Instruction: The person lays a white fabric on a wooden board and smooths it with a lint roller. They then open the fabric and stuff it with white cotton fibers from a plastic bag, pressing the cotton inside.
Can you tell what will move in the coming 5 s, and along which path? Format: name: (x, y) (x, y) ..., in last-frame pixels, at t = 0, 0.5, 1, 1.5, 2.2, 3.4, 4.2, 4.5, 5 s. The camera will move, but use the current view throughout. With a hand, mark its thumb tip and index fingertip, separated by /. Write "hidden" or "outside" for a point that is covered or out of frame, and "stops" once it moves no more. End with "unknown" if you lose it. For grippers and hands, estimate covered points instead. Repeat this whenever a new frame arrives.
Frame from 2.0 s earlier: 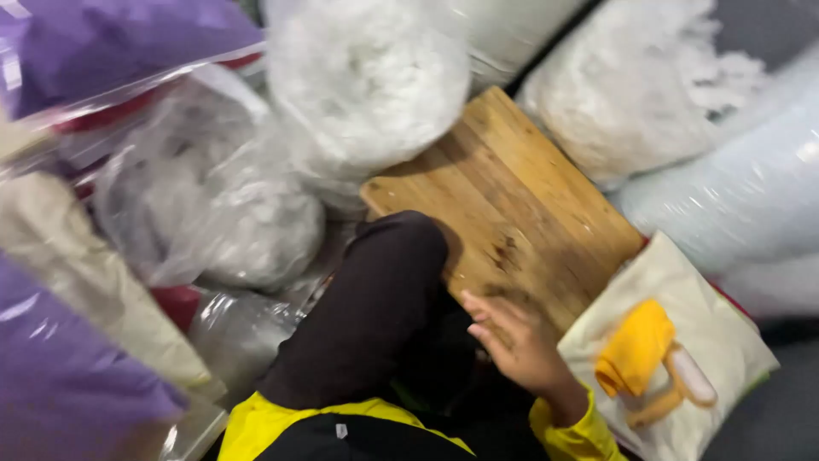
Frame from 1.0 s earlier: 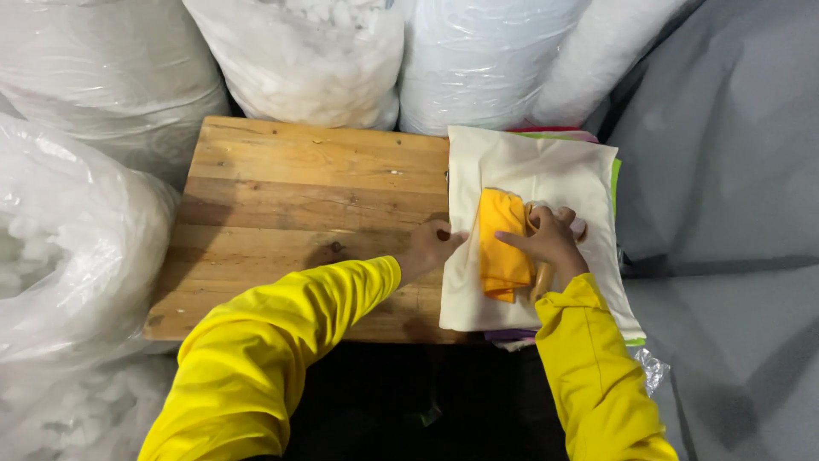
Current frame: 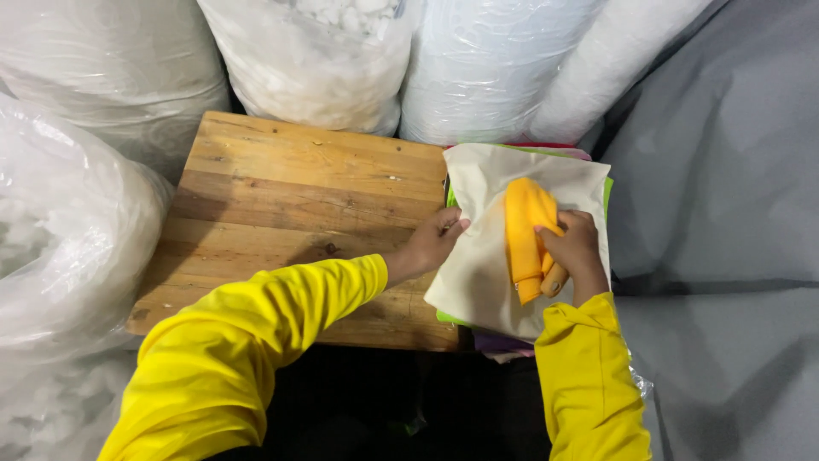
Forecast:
cream-white fabric cushion cover: (502, 237) (377, 253) (362, 255) (371, 244) (353, 243) (353, 181) (343, 241) (337, 235) (337, 235)
lint roller with tan handle: (557, 271) (579, 268) (540, 256) (540, 256) (540, 256) (540, 256) (540, 256) (540, 256) (534, 252)
orange cloth: (527, 237) (549, 229) (519, 228) stops
left hand: (463, 218)/(465, 227) (301, 212)/(298, 215) (266, 231)/(259, 230) (258, 237)/(281, 215) (248, 254)/(270, 202) (79, 159)/(54, 136) (290, 294)/(301, 241) (263, 329)/(291, 277) (307, 320)/(325, 282)
right hand: (540, 229)/(550, 219) (575, 222)/(594, 216) (445, 290)/(474, 299) (413, 361)/(420, 327) (345, 378)/(370, 336) (554, 212)/(549, 177) (417, 344)/(409, 312) (542, 236)/(560, 221) (508, 267)/(540, 239)

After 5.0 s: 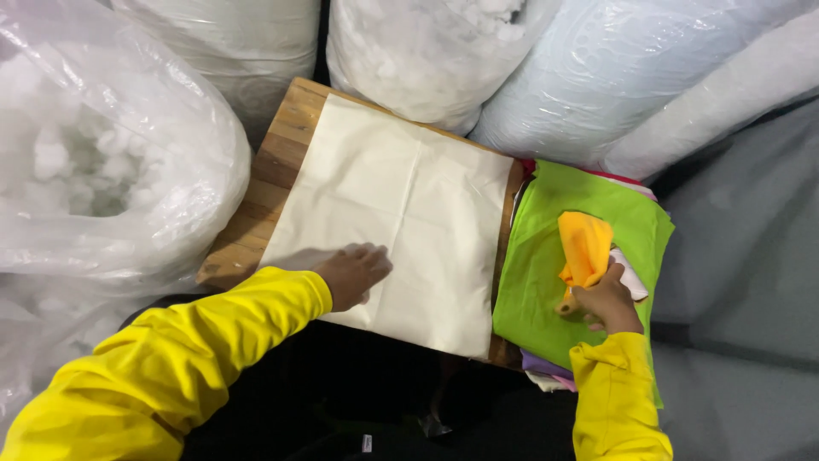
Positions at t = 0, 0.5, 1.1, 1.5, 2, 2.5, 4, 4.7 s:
lint roller with tan handle: (612, 280) (523, 239) (347, 114) (365, 220) (353, 246) (315, 187) (396, 305) (371, 136)
left hand: (366, 299)/(389, 265) (391, 367)/(420, 335) (357, 326)/(363, 299) (372, 327)/(372, 307) (370, 331)/(369, 321) (369, 335)/(370, 323) (363, 361)/(373, 358) (360, 305)/(384, 300)
right hand: (574, 288)/(609, 267) (535, 274)/(552, 246) (364, 128)/(366, 116) (388, 247)/(390, 226) (380, 272)/(376, 250) (340, 207)/(338, 183) (430, 329)/(421, 305) (385, 151)/(386, 136)

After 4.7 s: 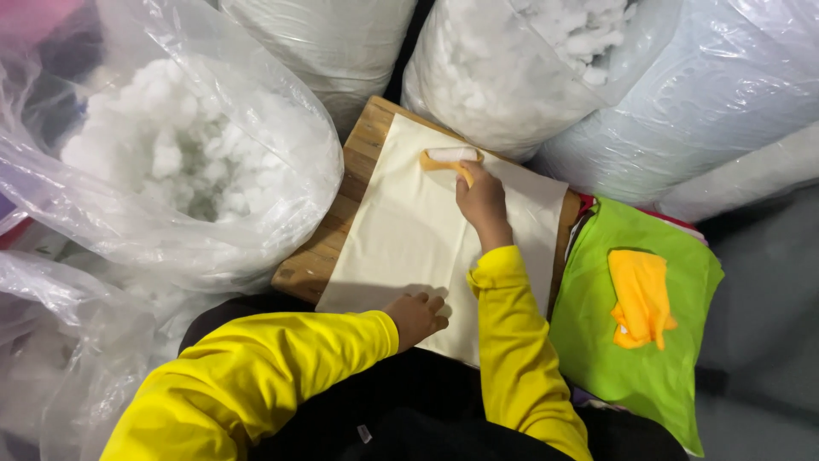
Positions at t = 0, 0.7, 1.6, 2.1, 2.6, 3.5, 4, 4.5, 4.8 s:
cream-white fabric cushion cover: (450, 237) (450, 237) (450, 237) (450, 237) (450, 237) (456, 251) (467, 270) (527, 329) (464, 259)
lint roller with tan handle: (454, 163) (513, 293) (514, 337) (538, 263) (541, 198) (493, 326) (529, 342) outside (650, 176)
left hand: (420, 324)/(443, 320) (436, 328)/(456, 312) (412, 336)/(447, 318) (422, 332)/(450, 318) (412, 329)/(446, 316) (403, 308)/(414, 297) (387, 284)/(392, 285) (430, 219)/(441, 197) (441, 181)/(444, 111)
right hand: (460, 176)/(460, 162) (522, 317)/(520, 292) (524, 358)/(518, 337) (544, 278)/(543, 264) (543, 213)/(545, 197) (489, 386)/(508, 348) (539, 386)/(549, 387) (757, 367)/(779, 357) (624, 212)/(642, 234)

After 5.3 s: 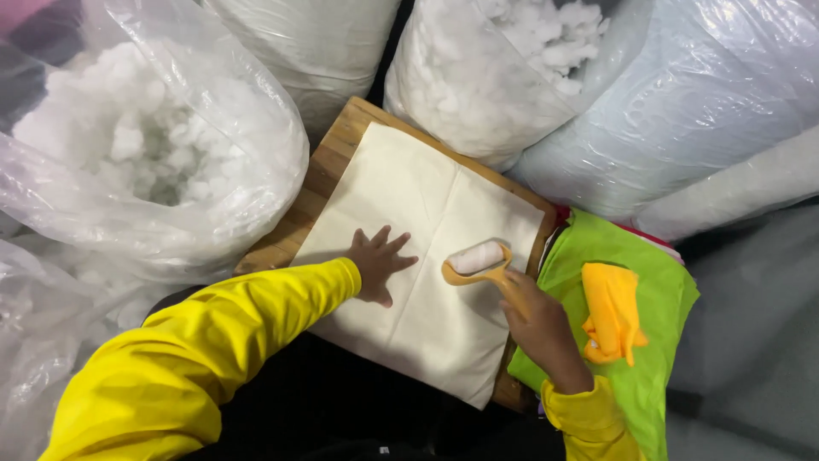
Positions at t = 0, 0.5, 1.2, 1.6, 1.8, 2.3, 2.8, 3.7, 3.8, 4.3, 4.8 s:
lint roller with tan handle: (485, 271) (435, 198) (448, 320) (423, 225) (415, 157) (427, 260) (403, 266) (424, 324) (441, 368) (351, 226) (409, 298)
left hand: (392, 305)/(415, 259) (380, 320)/(407, 281) (375, 345)/(394, 327) (373, 348)/(389, 330) (377, 344)/(391, 321) (372, 339)/(385, 322) (350, 336)/(361, 324) (344, 339)/(354, 320) (343, 338)/(354, 321) (347, 334)/(348, 320) (357, 336)/(351, 335)
right hand: (503, 296)/(507, 267) (440, 222)/(442, 195) (451, 349)/(453, 320) (429, 245)/(435, 221) (421, 171)/(424, 163) (433, 286)/(438, 260) (413, 290)/(414, 265) (436, 349)/(437, 327) (451, 379)/(445, 357) (354, 245)/(354, 225) (419, 321)/(419, 302)

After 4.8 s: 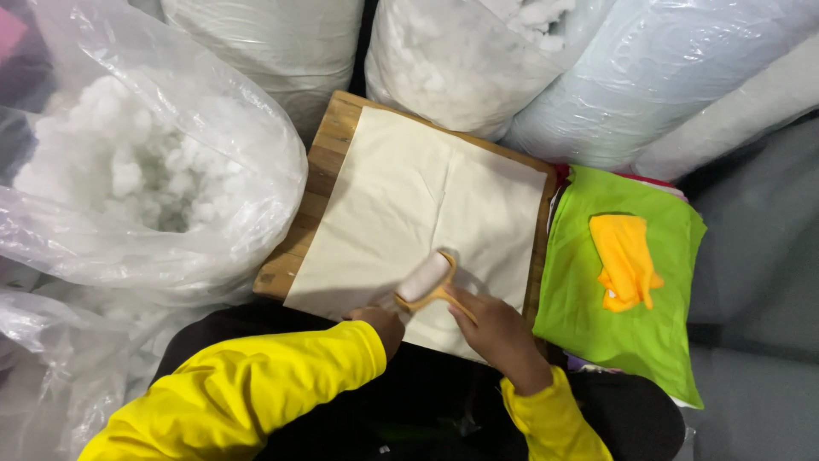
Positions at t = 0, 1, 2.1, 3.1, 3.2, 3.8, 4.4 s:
cream-white fabric cushion cover: (425, 230) (425, 230) (425, 230) (425, 230) (425, 230) (425, 230) (419, 262)
lint roller with tan handle: (435, 288) (490, 161) (456, 185) (561, 279) (608, 220) stops
left hand: (388, 332)/(382, 332) (427, 318)/(432, 303) (431, 331)/(438, 308) (431, 316)/(433, 321) (445, 302)/(449, 306) (477, 274)/(478, 260) (472, 210)/(458, 212)
right hand: (449, 309)/(445, 290) (497, 175)/(499, 163) (465, 204)/(466, 184) (594, 311)/(586, 279) (620, 247)/(628, 223) (520, 187)/(527, 160) (496, 259)/(475, 254)

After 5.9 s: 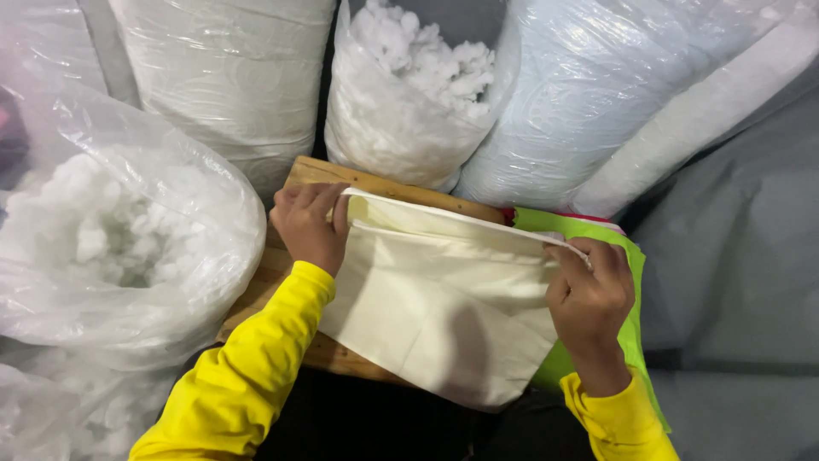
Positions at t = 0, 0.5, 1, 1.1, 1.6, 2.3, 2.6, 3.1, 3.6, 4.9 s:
cream-white fabric cushion cover: (435, 295) (442, 282) (403, 273) (403, 271) (441, 260) (434, 265) (437, 246) (433, 261) (420, 262) (436, 268)
left hand: (343, 193)/(345, 189) (358, 215)/(384, 221) (342, 210)/(349, 191) (349, 221)/(353, 192) (344, 200)/(361, 191) (375, 254)/(364, 225) (323, 218)/(318, 208) (363, 223)/(379, 222) (359, 243)/(341, 180) (385, 278)/(365, 225)
right hand: (577, 254)/(550, 254) (550, 258)/(558, 248) (471, 286)/(485, 254) (496, 271)/(499, 261) (564, 237)/(515, 239) (527, 241)/(515, 244) (538, 235)/(525, 231) (529, 244)/(522, 237) (475, 289)/(497, 234) (516, 274)/(535, 244)

